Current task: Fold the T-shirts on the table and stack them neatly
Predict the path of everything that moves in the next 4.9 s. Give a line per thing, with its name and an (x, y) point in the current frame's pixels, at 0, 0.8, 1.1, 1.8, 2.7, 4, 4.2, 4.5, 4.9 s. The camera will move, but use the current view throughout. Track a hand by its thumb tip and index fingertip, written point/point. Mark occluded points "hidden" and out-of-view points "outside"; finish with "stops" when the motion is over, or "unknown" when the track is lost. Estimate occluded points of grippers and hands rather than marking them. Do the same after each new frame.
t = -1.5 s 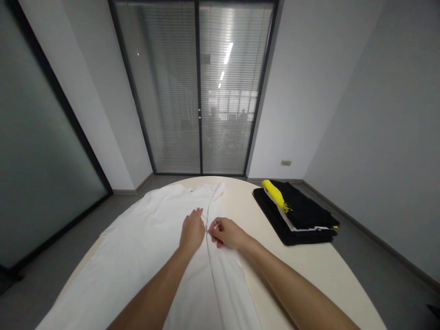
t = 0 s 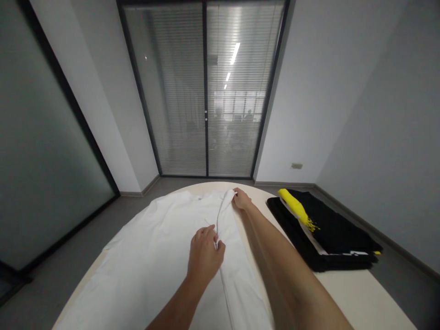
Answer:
white T-shirt: (177, 254) (177, 255) (176, 257) (174, 265) (194, 253) (198, 278) stops
left hand: (216, 241)/(219, 240) (214, 238)/(213, 235) (207, 236)/(211, 231) (220, 245)/(215, 230) (245, 237)/(242, 222) outside outside outside outside
right hand: (235, 194)/(232, 192) (220, 191)/(222, 190) (218, 191)/(218, 186) (225, 218)/(232, 218) (251, 213)/(255, 214) (263, 243)/(266, 254) stops

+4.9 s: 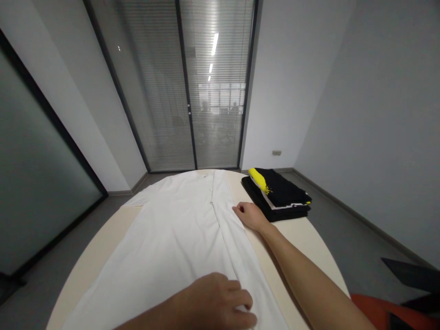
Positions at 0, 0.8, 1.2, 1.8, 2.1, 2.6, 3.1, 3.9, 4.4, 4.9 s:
left hand: (244, 318)/(245, 317) outside/(239, 329) outside outside outside outside outside outside/(255, 307) (225, 300)/(237, 276) (207, 270)/(223, 266)
right hand: (234, 207)/(238, 215) (234, 207)/(237, 213) (234, 207)/(237, 212) (234, 205)/(233, 203) (223, 203)/(216, 200) (214, 193)/(214, 192) (214, 195)/(212, 194) (213, 206)/(213, 198) (219, 205)/(216, 201) (229, 202)/(230, 200)

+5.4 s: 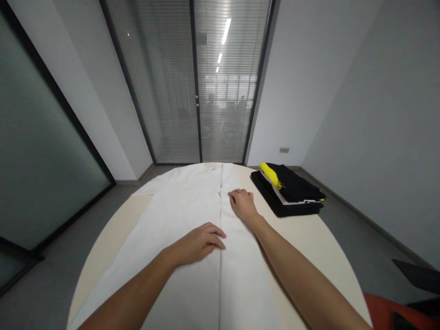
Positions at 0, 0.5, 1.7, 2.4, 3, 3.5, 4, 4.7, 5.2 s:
white T-shirt: (192, 225) (191, 222) (191, 221) (192, 221) (192, 221) (204, 225) (207, 228) (211, 226) (209, 224)
left hand: (218, 246)/(227, 252) (223, 245)/(225, 248) (221, 254)/(229, 237) (227, 282)/(249, 268) (253, 322)/(275, 315) outside (273, 310)/(269, 257) (224, 225)/(224, 215) (154, 197)/(151, 195)
right hand: (231, 196)/(228, 195) (222, 190)/(221, 191) (225, 189)/(224, 188) (237, 190)/(241, 195) (238, 190)/(240, 193) (249, 192)/(253, 191) (253, 191)/(256, 191) (235, 192)/(237, 186) (234, 193)/(236, 187)

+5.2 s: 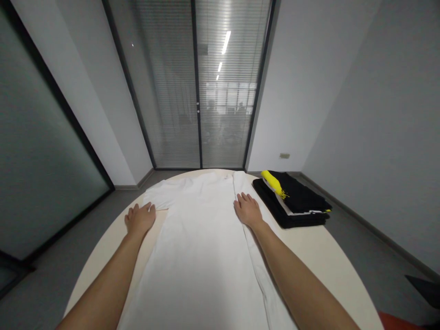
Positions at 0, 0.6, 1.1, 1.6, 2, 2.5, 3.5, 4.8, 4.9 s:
white T-shirt: (210, 236) (209, 236) (210, 236) (210, 237) (210, 239) (211, 236) (219, 229) stops
left hand: (153, 206)/(150, 204) (154, 204)/(151, 195) (162, 202)/(162, 194) (166, 204)/(161, 195) (161, 206)/(159, 194) (166, 196)/(163, 191) (189, 178)/(188, 178) (218, 187)/(216, 179) (221, 189)/(218, 181)
right hand: (236, 202)/(238, 196) (236, 203)/(237, 196) (212, 227)/(209, 219) (206, 300)/(201, 287) (205, 302)/(207, 295) (205, 269)/(198, 261) (208, 243)/(200, 223) stops

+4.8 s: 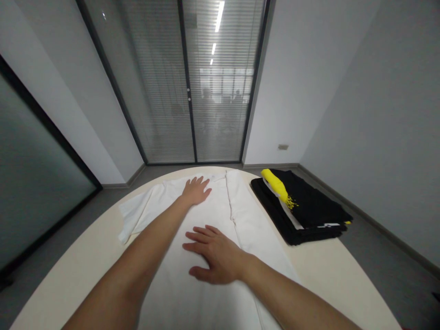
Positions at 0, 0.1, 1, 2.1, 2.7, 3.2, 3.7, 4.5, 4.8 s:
white T-shirt: (209, 246) (208, 246) (197, 265) (198, 270) (200, 266) (194, 267) (196, 266) (203, 258) (204, 259)
left hand: (210, 189)/(207, 180) (213, 192)/(210, 182) (131, 206)/(118, 208) (158, 187)/(156, 171) (138, 232)/(141, 215) (142, 230)/(145, 220) (140, 234)/(154, 227) (139, 236)/(151, 224) (138, 235)/(153, 222)
right hand: (191, 277)/(182, 246) (191, 277)/(182, 247) (184, 273)/(180, 249) (150, 294)/(150, 256) (177, 241)/(169, 229) (156, 223)/(158, 220) (169, 211)/(172, 211) (166, 179)/(171, 180) (169, 186)/(177, 179)

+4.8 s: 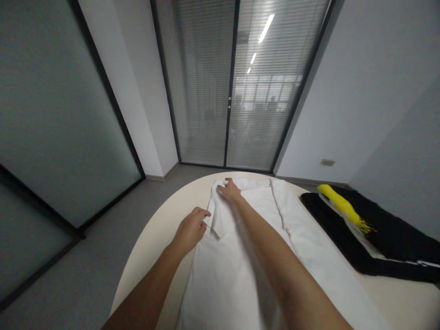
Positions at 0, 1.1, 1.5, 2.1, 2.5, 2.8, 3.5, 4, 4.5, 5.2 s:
left hand: (201, 224)/(211, 215) (202, 224)/(212, 222) (203, 223)/(209, 220) (206, 217)/(204, 220) (205, 214)/(204, 218) (206, 213)/(204, 217) (207, 213)/(210, 208) (214, 219)/(217, 212) (214, 219)/(217, 212) (210, 216)/(211, 208)
right hand: (219, 186)/(225, 181) (247, 203)/(249, 197) (232, 217)/(233, 207) (249, 209)/(245, 205) (245, 210)/(244, 202) (245, 210)/(244, 202) (241, 211)/(240, 203) (229, 193)/(229, 186) (222, 188)/(217, 183) (214, 189)/(213, 182)

